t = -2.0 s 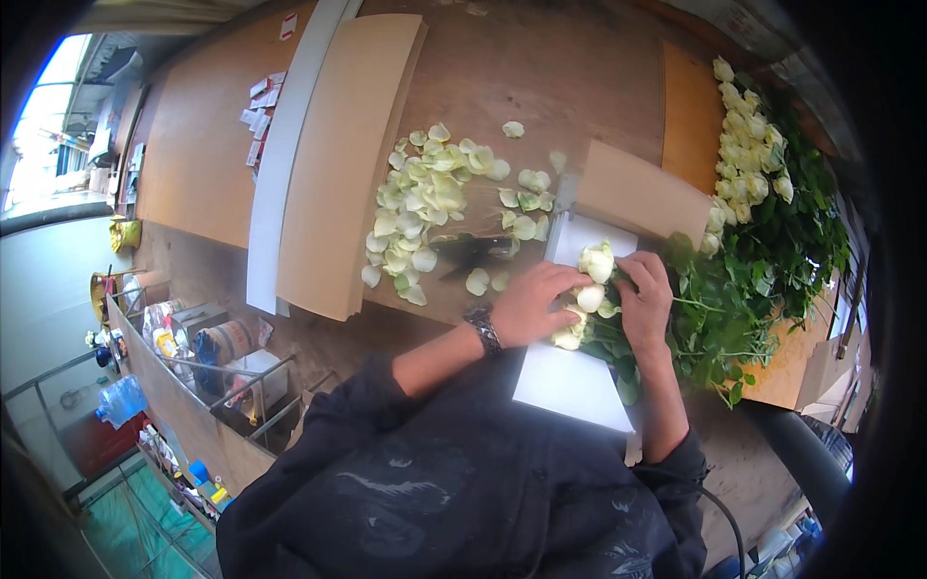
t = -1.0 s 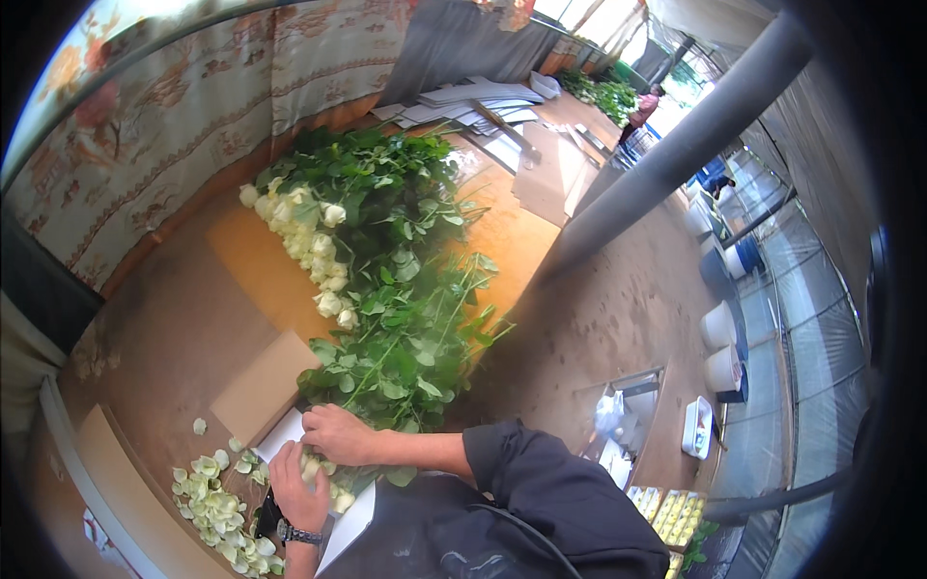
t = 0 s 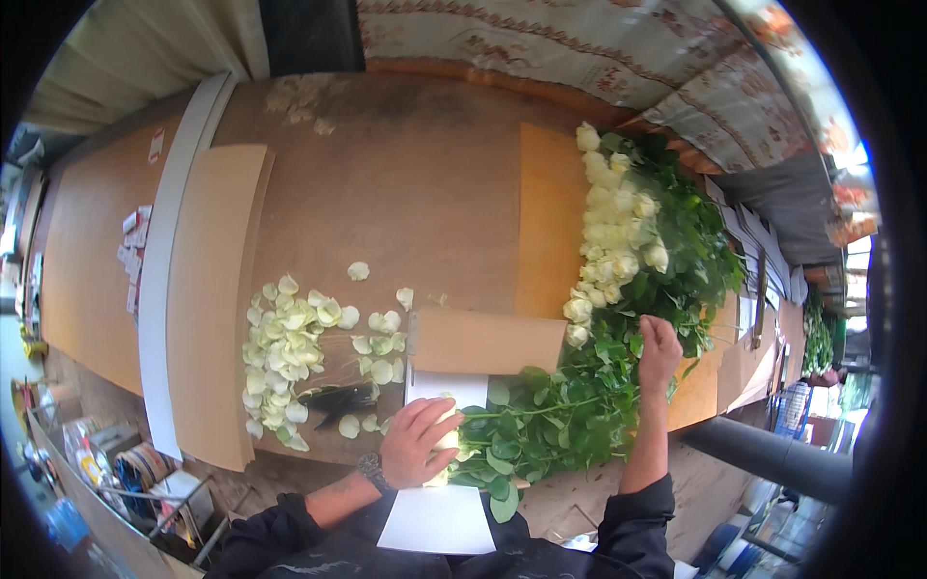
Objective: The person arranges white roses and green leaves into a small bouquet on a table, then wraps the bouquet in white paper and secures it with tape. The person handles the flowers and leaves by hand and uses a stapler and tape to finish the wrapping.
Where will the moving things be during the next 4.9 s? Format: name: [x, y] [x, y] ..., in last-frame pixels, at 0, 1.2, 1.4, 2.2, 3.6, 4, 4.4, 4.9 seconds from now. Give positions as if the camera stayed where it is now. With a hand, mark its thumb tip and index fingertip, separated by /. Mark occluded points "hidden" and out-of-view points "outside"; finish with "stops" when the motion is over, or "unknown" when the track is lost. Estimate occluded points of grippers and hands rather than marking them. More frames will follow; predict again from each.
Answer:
bouquet of white roses: [539, 423] [537, 411] [536, 410] [535, 411] [543, 426] [533, 436] [523, 437] [514, 432]
long-stemmed white rose: hidden hidden hidden [669, 253] [823, 302] [734, 371] [503, 381] [491, 366]
left hand: [454, 450]/[460, 417] [458, 457]/[466, 430] [459, 459]/[466, 432] [460, 459]/[464, 430] [452, 445]/[458, 412] [456, 438]/[457, 397] [457, 436]/[454, 399] [435, 427]/[431, 389]
right hand: [643, 324]/[644, 319] [691, 260]/[693, 246] [701, 266]/[702, 256] [692, 258]/[690, 243] [807, 292]/[815, 279] [747, 381]/[742, 347] [540, 390]/[519, 375] [524, 381]/[515, 376]

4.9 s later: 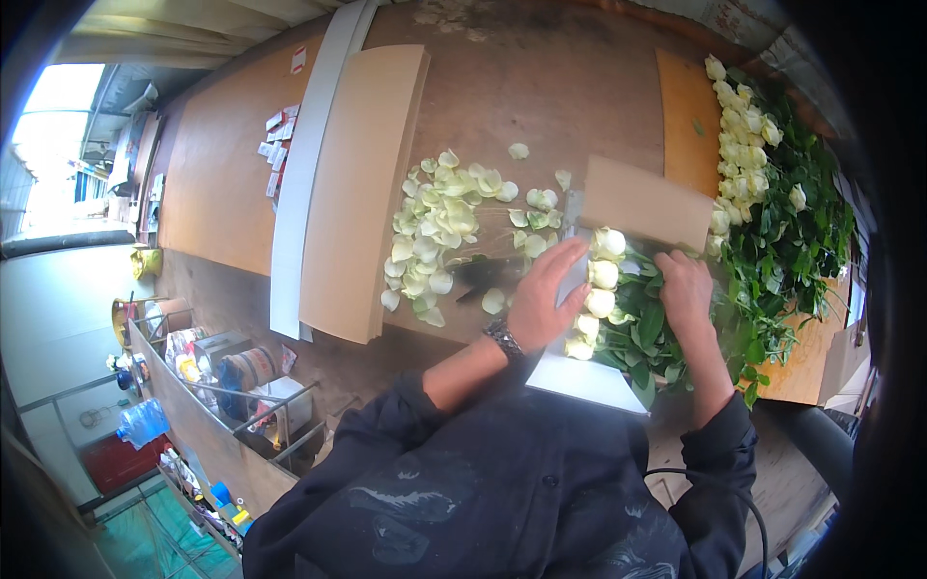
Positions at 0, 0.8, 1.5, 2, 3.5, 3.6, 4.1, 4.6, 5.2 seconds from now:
bouquet of white roses: [659, 318] [665, 309] [669, 307] [669, 310] [669, 313] [670, 314] [673, 314] [694, 318] [694, 318]
white paper sheet: [585, 381] [585, 381] [585, 381] [585, 381] [585, 381] [585, 381] [582, 390] [601, 296] [603, 296]
left hand: [587, 293]/[590, 248] [568, 331]/[573, 303] [572, 331]/[583, 308] [576, 314]/[568, 274] [575, 252]/[579, 242] [570, 251]/[576, 240] [604, 298]/[619, 257] [567, 265]/[580, 243] [606, 333]/[626, 264]
right hand: [670, 274]/[661, 268] [623, 318]/[622, 298] [627, 317]/[622, 292] [630, 312]/[632, 285] [622, 311]/[620, 277] [624, 310]/[622, 276] [638, 405]/[618, 368] [636, 300]/[634, 312] [631, 298]/[632, 313]

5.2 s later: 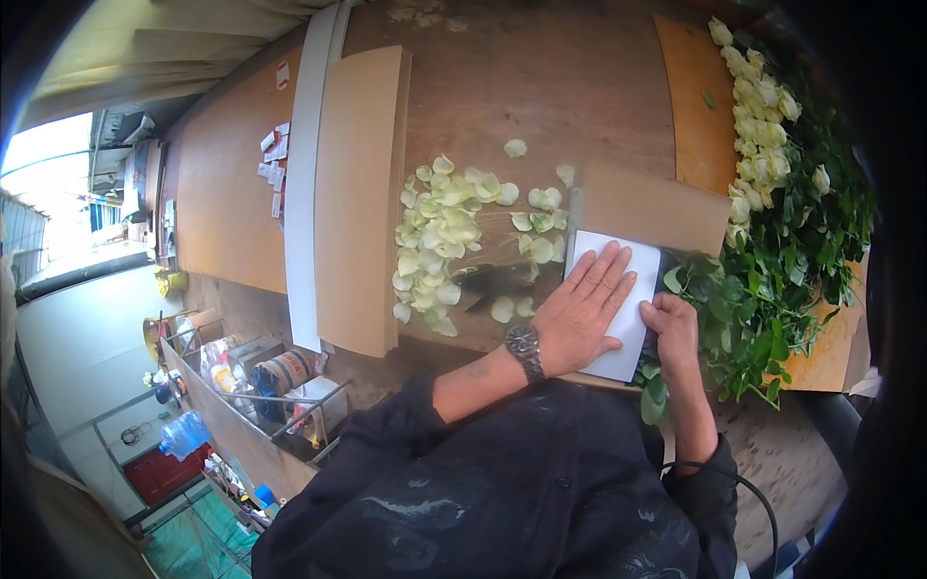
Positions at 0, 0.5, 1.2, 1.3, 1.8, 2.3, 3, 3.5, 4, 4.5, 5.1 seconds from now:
white paper sheet: [613, 304] [613, 306] [619, 299] [618, 300] [615, 296] [608, 333] [574, 295] hidden hidden hidden hidden
brown corrugated cardboard wrapper: [652, 210] [652, 210] [637, 214] [627, 221] [623, 247] [641, 283] [637, 306] [633, 300] stops
left hand: [616, 344]/[634, 273] [620, 346]/[632, 273] [625, 335]/[629, 264] [626, 333]/[629, 263] [625, 333]/[631, 285] [556, 364]/[592, 358] [596, 317]/[570, 288] [593, 318]/[566, 268] [585, 319]/[567, 283] [582, 299]/[565, 302] [495, 286]/[496, 258]
right hand: [643, 303]/[644, 318] [645, 304]/[645, 318] [642, 228]/[634, 194] [635, 239]/[626, 214] [625, 275]/[619, 248] [605, 306]/[613, 262] [599, 351]/[618, 265] [614, 368]/[609, 276] [614, 360]/[603, 282] [615, 353]/[592, 293] [615, 357]/[594, 287]

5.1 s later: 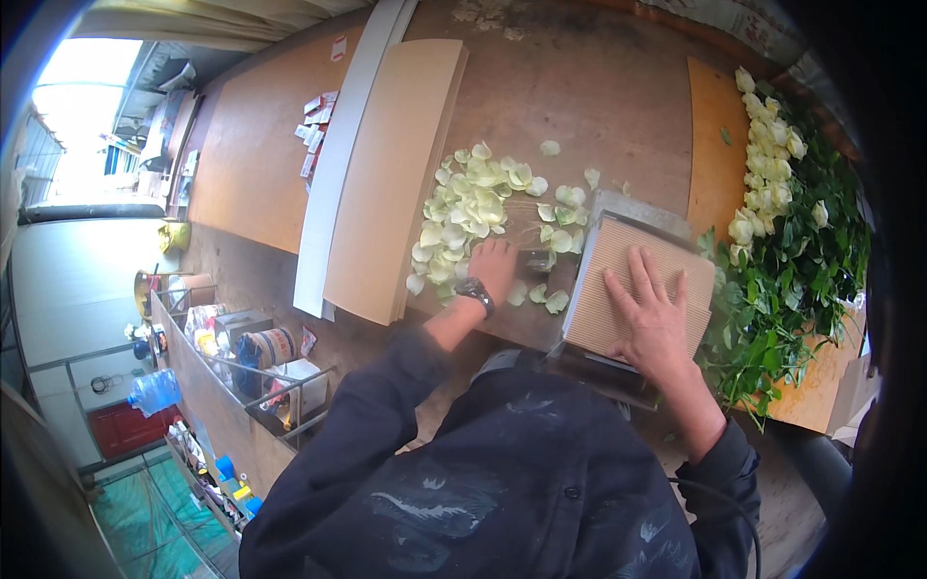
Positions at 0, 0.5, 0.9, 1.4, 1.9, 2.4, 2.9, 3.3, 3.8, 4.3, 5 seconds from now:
brown corrugated cardboard wrapper: [639, 294] [639, 294] [640, 298] [639, 299] [639, 298] [646, 302] [630, 296] [625, 303] [625, 309] [632, 308] [619, 305]
black stapler: [519, 261] [533, 271] [557, 279] [570, 275] [571, 272] [610, 254] [738, 336] [722, 333] [718, 330] [707, 331] [742, 291]
left hand: [508, 276]/[514, 248] [521, 284]/[532, 244] [536, 295]/[557, 253] [553, 287]/[571, 259] [547, 275]/[547, 259] [611, 294]/[595, 229] [644, 384]/[682, 336] [648, 377]/[678, 327] [647, 382]/[676, 330] [657, 358]/[688, 312] [688, 265]/[689, 263]
right hand: [621, 349]/[610, 273] [616, 353]/[610, 273] [614, 354]/[610, 275] [621, 345]/[615, 272] [622, 339]/[628, 260] [565, 327]/[599, 266] [753, 370]/[752, 326] [749, 354]/[737, 321] [747, 345]/[729, 312] [738, 341]/[726, 312] [772, 314]/[761, 267]

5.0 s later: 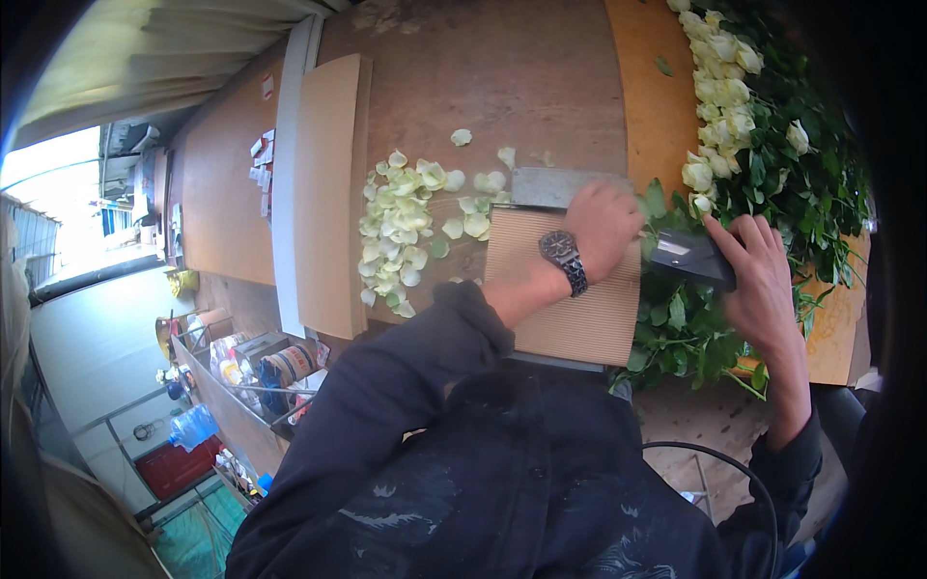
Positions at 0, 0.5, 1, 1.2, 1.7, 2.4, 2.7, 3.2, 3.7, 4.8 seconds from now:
bouquet of white roses: [675, 301] [675, 301] [675, 301] [675, 301] [675, 301] [675, 301] [675, 301] [675, 301] [661, 286] [683, 341]
brown corrugated cardboard wrapper: [562, 287] [568, 284] [564, 283] [564, 277] [559, 274] [561, 268] [559, 269] [554, 282] [554, 282] [456, 383]
black stapler: [690, 258] [662, 245] [660, 231] [670, 227] [645, 365] [619, 355] [622, 356] [403, 237] [427, 272] hidden
left hand: [628, 232]/[629, 229] [629, 229]/[633, 224] [627, 289]/[632, 272] [610, 362]/[617, 348] [611, 353]/[607, 355] [622, 370]/[620, 346] [631, 369]/[632, 336] [436, 269]/[408, 247] [430, 258]/[417, 250] [317, 438]/[309, 404]
right hand: [742, 277]/[717, 222] [693, 238]/[683, 212] [688, 222]/[684, 213] [708, 223]/[697, 204] [677, 363]/[676, 348] [643, 357]/[650, 348] [639, 355]/[641, 332] [703, 376]/[704, 370] [669, 344]/[659, 332] [657, 390]/[649, 361]

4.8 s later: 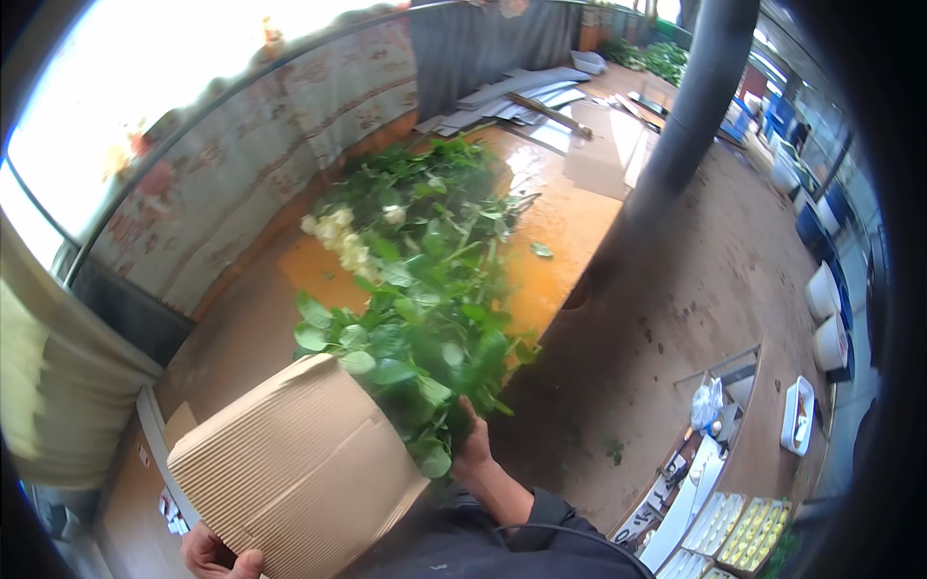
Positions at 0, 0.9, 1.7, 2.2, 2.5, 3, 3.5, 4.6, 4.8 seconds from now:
bouquet of white roses: [406, 362] [607, 473] hidden hidden hidden hidden outside outside hidden
brown corrugated cardboard wrapper: [297, 470] outside outside outside outside outside outside outside hidden
left hand: [251, 545]/[233, 519] outside/[205, 554] unknown
right hand: [460, 398]/[430, 395] [663, 504]/[646, 498] unknown

